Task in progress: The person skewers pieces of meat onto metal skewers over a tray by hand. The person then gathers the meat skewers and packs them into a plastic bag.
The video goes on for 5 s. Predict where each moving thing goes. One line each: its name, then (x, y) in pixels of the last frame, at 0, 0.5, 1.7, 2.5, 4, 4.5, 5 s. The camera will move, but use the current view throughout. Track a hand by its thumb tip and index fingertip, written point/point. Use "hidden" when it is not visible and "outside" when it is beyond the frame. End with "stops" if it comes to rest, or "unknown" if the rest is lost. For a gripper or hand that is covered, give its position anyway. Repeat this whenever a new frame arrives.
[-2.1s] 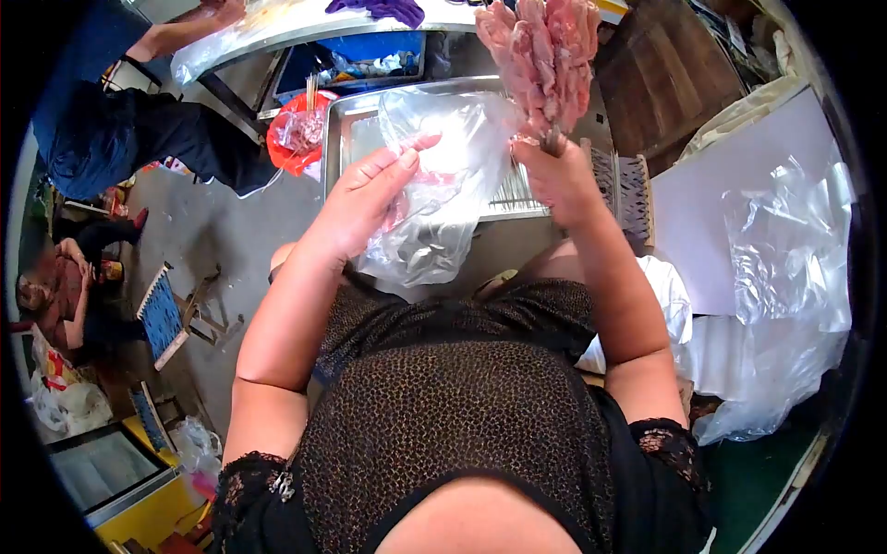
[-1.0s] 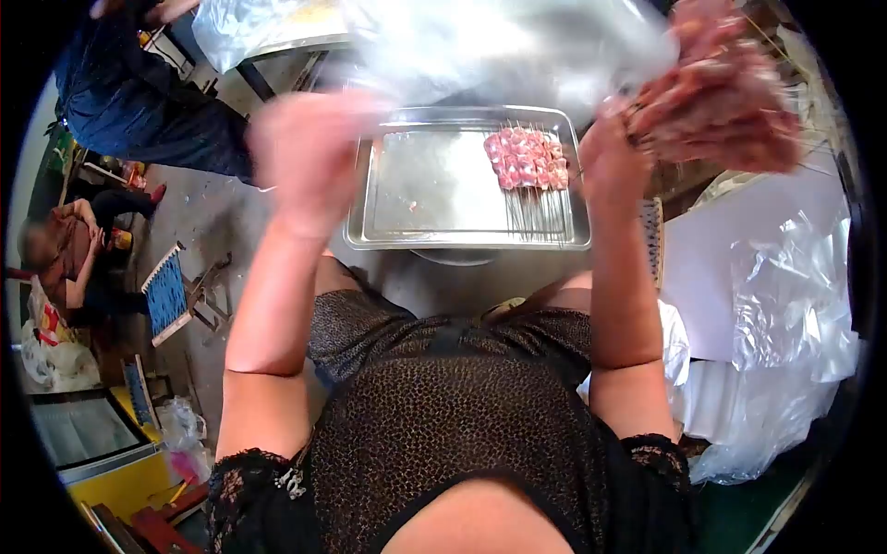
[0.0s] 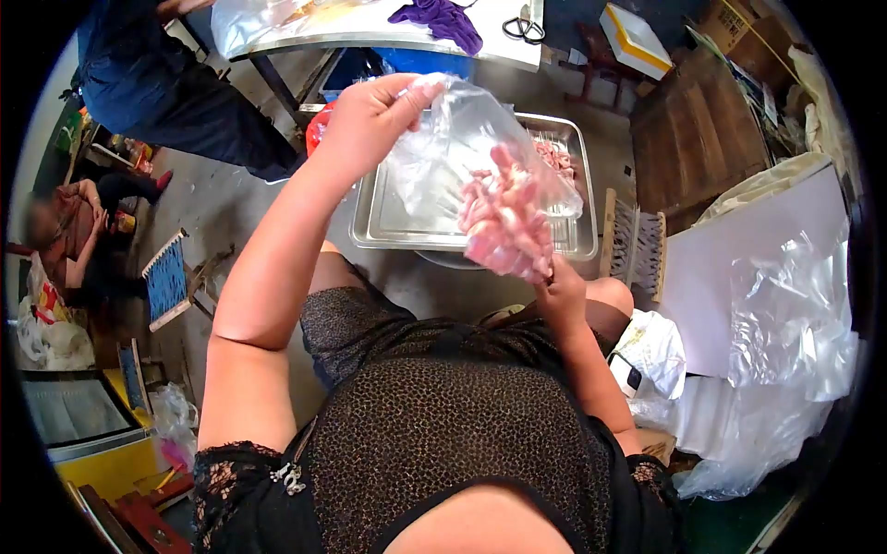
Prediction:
bunch of raw meat skewers: (510, 219) (517, 221) (530, 178) (505, 168) (428, 112) (469, 107) (499, 267)
clear plastic bag: (468, 150) (441, 152) (552, 171) (527, 161) (471, 102) (492, 119) (505, 276)
left hand: (432, 96)/(436, 93) (408, 204)/(436, 190) (496, 205)/(433, 120) (491, 224)/(499, 228) (483, 183)/(486, 187) (459, 181)/(447, 159) (450, 172)/(456, 165)
right hand: (530, 268)/(540, 258) (541, 273)/(546, 261) (544, 237)/(515, 250) (530, 217)/(493, 250) (553, 216)/(515, 201) (458, 269)/(467, 263) (478, 143)/(484, 165)

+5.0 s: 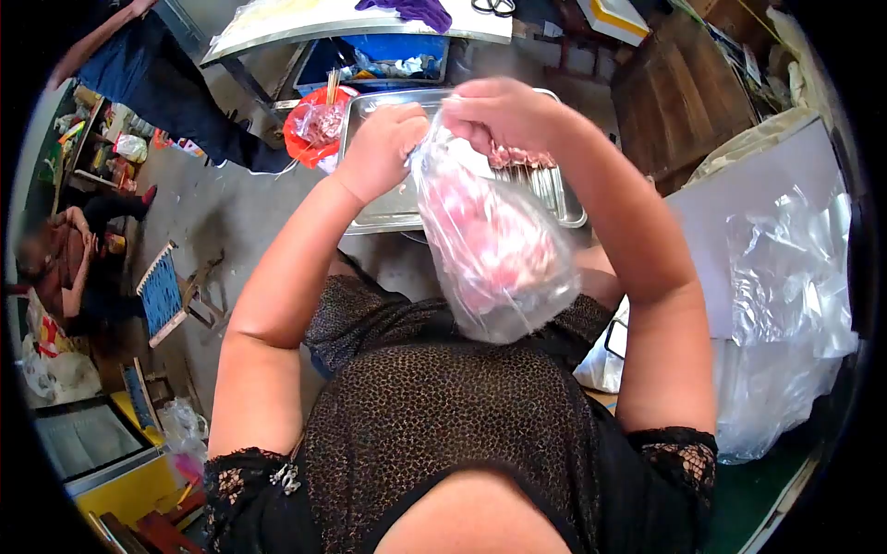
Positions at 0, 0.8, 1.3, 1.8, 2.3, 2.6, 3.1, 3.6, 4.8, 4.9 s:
bunch of raw meat skewers: (485, 238) (358, 94) (359, 131) (404, 76) (393, 60) outside outside outside stops
clear plastic bag: (492, 247) (354, 80) (351, 117) (409, 63) (386, 49) outside outside outside stops
clear plastic bag: (790, 274) (790, 274) (790, 274) (790, 274) (790, 274) (790, 274) (790, 274) (790, 274) (532, 260) (521, 252)
left hand: (425, 146)/(430, 138) (429, 162)/(419, 155) (410, 194)/(409, 182) (416, 148)/(401, 118) (397, 99)/(412, 96) (384, 94)/(389, 82) (382, 95)/(404, 92) (405, 121)/(414, 114) (519, 228)/(538, 234) (496, 220)/(516, 212)
right hand: (448, 111)/(458, 134) (419, 207)/(414, 174) (414, 217)/(411, 215) (403, 153)/(407, 145) (395, 146)/(391, 146) (424, 50)/(425, 61) (422, 43)/(418, 26) (742, 265)/(746, 287) (517, 256)/(521, 249) (478, 265)/(486, 259)

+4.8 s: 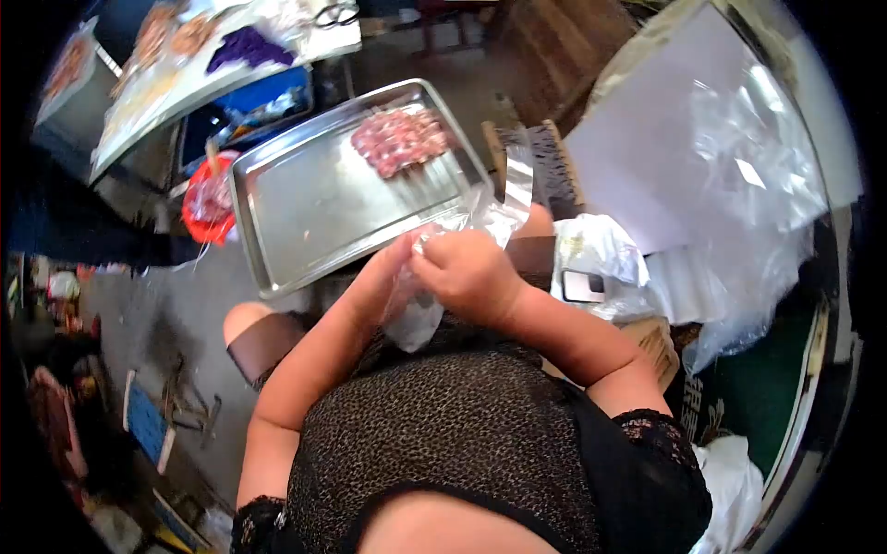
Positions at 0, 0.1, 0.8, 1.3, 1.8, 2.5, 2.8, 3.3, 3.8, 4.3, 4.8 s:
clear plastic bag: (450, 256) (436, 255) (386, 274) (365, 277) (364, 236) (325, 271) (353, 279) (368, 247) (376, 292) (383, 285) (383, 285)
left hand: (418, 238)/(442, 234) (392, 240)/(410, 223) (330, 293)/(347, 273) (364, 322)/(343, 313) (285, 269)/(279, 282) (257, 250)/(253, 210) (295, 248)/(293, 204) (233, 331)/(230, 321) (387, 334)/(379, 325) (360, 283)/(341, 244) (359, 282)/(345, 253)
right hand: (423, 271)/(424, 262) (391, 292)/(396, 284) (418, 243)/(417, 251) (390, 295)/(393, 294) (471, 192)/(441, 197) (441, 229)/(427, 227) (379, 264)/(367, 258) (439, 232)/(428, 216) (407, 193)/(436, 151) (414, 188)/(433, 154) (412, 188)/(422, 188)

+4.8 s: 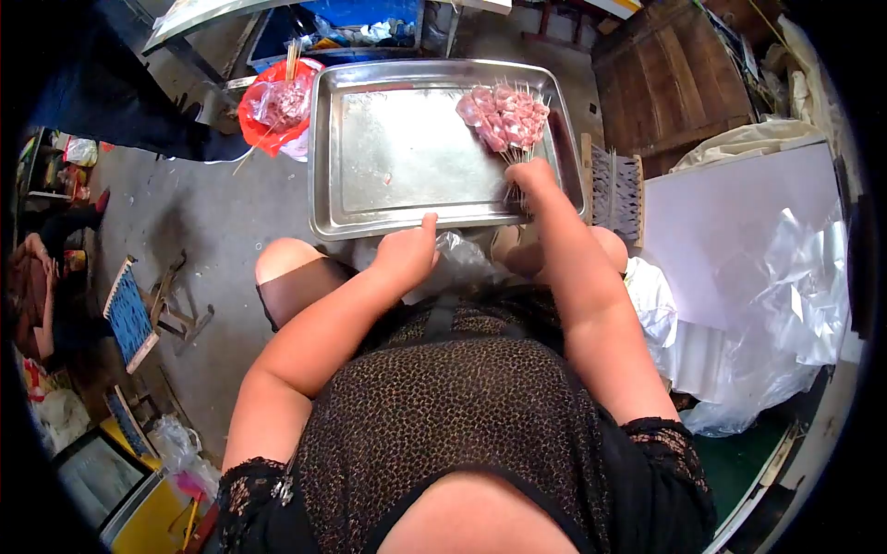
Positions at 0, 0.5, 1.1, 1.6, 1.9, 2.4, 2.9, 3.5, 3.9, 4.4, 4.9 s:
bunch of raw meat skewers: (506, 123) (501, 119) (485, 118) (470, 136) (528, 114) (642, 160) (488, 258) (532, 180) (485, 190) (465, 209) (522, 170)
clear plastic bag: (450, 263) (447, 266) (446, 267) (445, 267) (451, 275) (436, 242) (477, 181) (497, 146) (444, 150) (438, 206) (548, 128)
left hand: (433, 255)/(428, 218) (428, 257)/(424, 221) (425, 254)/(422, 220) (427, 257)/(422, 219) (430, 270)/(432, 221) (407, 154)/(412, 158) (464, 105)/(475, 106) (442, 210)/(460, 179) (509, 147)/(512, 121) (507, 134)/(499, 113) (441, 180)/(395, 93)
right hand: (512, 176)/(520, 179) (513, 168)/(512, 170) (548, 79)/(549, 79) (522, 107)/(522, 98) (613, 129)/(615, 123) (598, 222)/(600, 227) (537, 278)/(543, 269) (532, 240)/(531, 228) (497, 240)/(504, 229) (507, 246)/(516, 241) (550, 220)/(508, 250)

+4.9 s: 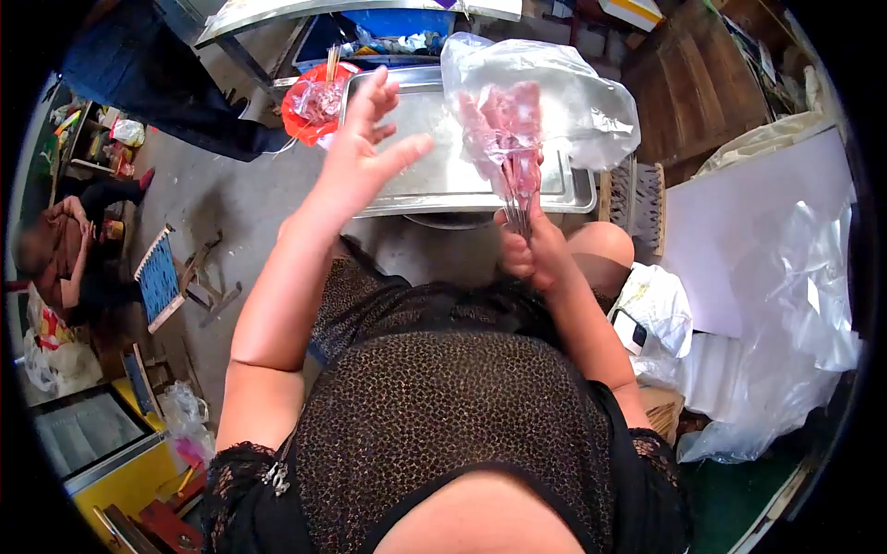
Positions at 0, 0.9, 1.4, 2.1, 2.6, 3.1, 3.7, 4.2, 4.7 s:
bunch of raw meat skewers: (504, 141) (537, 115) (456, 120) (419, 81) (411, 74) (417, 66) (468, 170) (424, 78) (396, 36)
clear plastic bag: (534, 108) (531, 119) (450, 113) (407, 67) (417, 68) (427, 59) (472, 177) (418, 68) (388, 22)
left hand: (419, 137)/(387, 73) (474, 211)/(490, 181) (486, 221)/(478, 217) (454, 157)/(464, 161) (433, 158)/(437, 149) (440, 148)/(445, 143) (410, 120)/(414, 112) (433, 116)/(434, 86) (382, 89)/(422, 100)
right hand: (540, 194)/(499, 221) (541, 177)/(517, 200) (483, 188)/(464, 207) (492, 175)/(534, 133) (462, 203)/(461, 190) (478, 168)/(474, 178) (406, 139)/(413, 136) (444, 100)/(436, 106) (399, 151)/(411, 136)

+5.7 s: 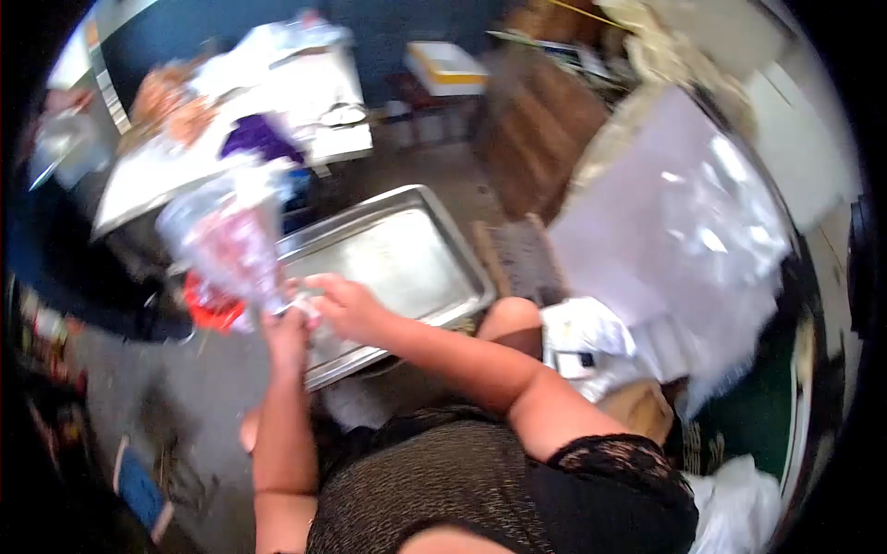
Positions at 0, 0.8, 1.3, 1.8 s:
bunch of raw meat skewers: (236, 252) (287, 228) (284, 266) (321, 182)
clear plastic bag: (229, 238) (289, 218) (282, 254) (314, 172)
left hand: (300, 303)/(293, 283) (335, 305)/(325, 288) (337, 312)/(336, 291) (350, 328)/(342, 290)
right hand: (313, 302)/(308, 289) (329, 321)/(336, 319) (346, 360)/(350, 337) (349, 268)/(354, 266)

